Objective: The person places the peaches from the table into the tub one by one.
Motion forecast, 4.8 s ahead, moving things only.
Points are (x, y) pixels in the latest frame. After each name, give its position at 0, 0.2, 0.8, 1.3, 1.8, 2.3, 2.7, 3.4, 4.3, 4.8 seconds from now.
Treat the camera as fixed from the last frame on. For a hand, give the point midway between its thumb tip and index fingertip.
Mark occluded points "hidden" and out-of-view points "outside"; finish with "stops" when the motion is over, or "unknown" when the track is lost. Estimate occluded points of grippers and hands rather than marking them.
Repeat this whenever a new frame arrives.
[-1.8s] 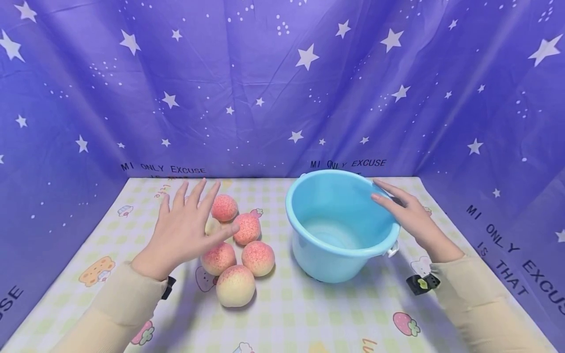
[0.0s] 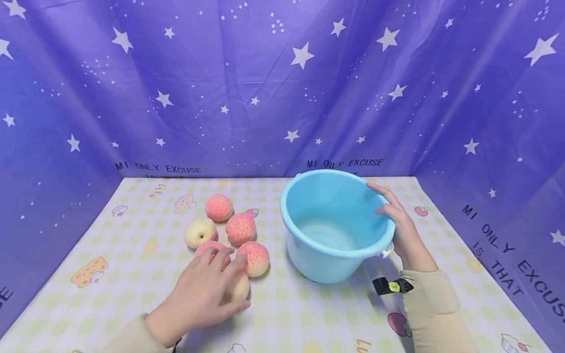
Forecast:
pale yellow peach with pink blush: (231, 287) (231, 287) (232, 288) (233, 287) (234, 281) (233, 274) (234, 270) (241, 259) (249, 241) (259, 228)
left hand: (253, 281) (252, 285) (253, 292) (249, 288) (249, 283) (248, 274) (249, 269) (254, 256) (263, 238) (269, 228)

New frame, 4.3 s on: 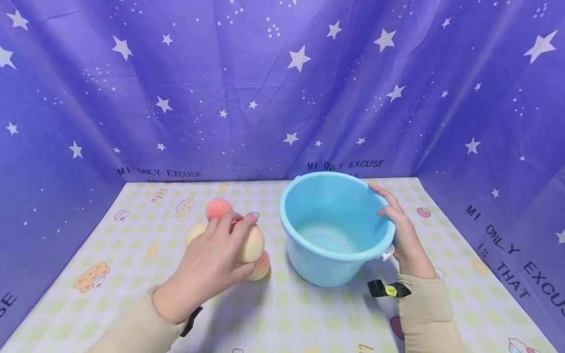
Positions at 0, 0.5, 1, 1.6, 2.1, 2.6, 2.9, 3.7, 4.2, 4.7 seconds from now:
pale yellow peach with pink blush: (246, 243) (255, 231) (265, 215) (276, 195) (289, 185) (302, 188) (310, 190) (330, 197) (335, 201) (336, 202)
left hand: (261, 240) (266, 230) (275, 214) (288, 193) (300, 183) (316, 187) (324, 190) (344, 198) (349, 202) (349, 203)

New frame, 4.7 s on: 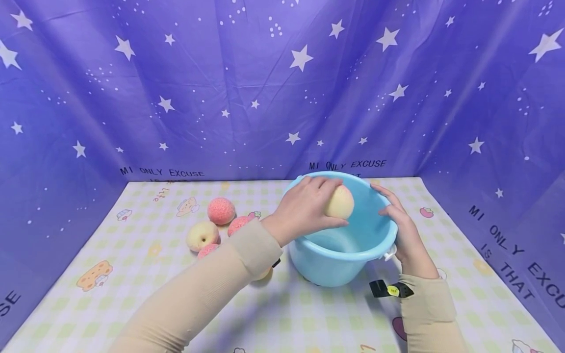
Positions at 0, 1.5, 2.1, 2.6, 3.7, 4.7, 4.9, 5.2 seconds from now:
pale yellow peach with pink blush: (338, 202) (330, 249) stops
left hand: (351, 203) (353, 201) (347, 198) (334, 196) (308, 208) (287, 222) (284, 227) (282, 232)

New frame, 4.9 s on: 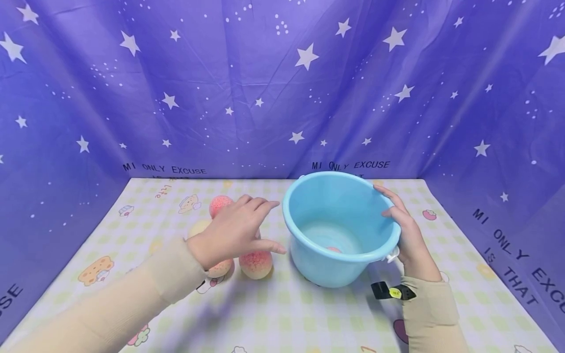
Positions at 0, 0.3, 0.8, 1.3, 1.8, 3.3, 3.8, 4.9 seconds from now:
pink and yellow peach: (256, 262) (256, 262) (256, 262) (256, 262) (256, 262) (258, 257) (262, 251) (274, 235)
left hand: (287, 226) (284, 232) (279, 242) (276, 248) (274, 260) (270, 260) (273, 253) (275, 226)

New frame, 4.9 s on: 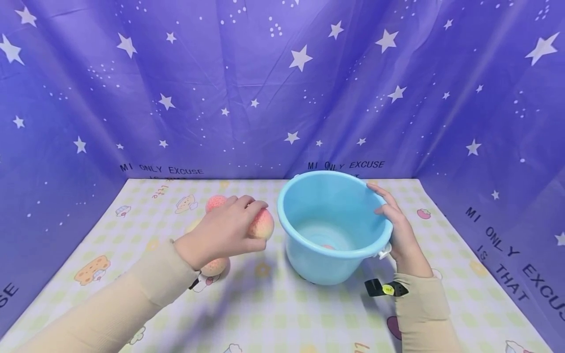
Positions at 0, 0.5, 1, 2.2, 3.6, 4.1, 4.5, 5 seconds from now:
pink and yellow peach: (258, 224) (260, 210) (265, 201) (291, 189) (323, 195) (328, 203) (324, 202) (290, 226)
left hand: (270, 224) (273, 210) (277, 200) (305, 190) (340, 197) (348, 203) (347, 205) (338, 198)

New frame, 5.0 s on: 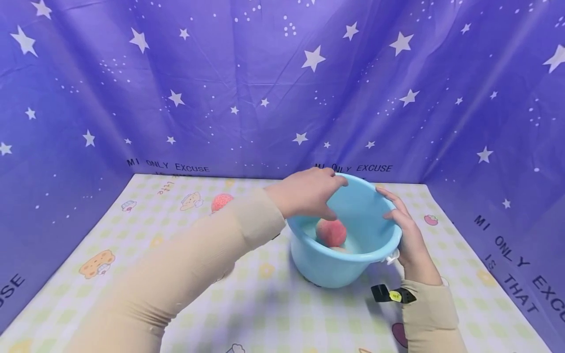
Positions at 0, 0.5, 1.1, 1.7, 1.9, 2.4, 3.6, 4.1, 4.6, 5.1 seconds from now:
left hand: (349, 202) (327, 194) (303, 196) (273, 204) (264, 206) (245, 215) (232, 238) (231, 244) (231, 250) (232, 253)

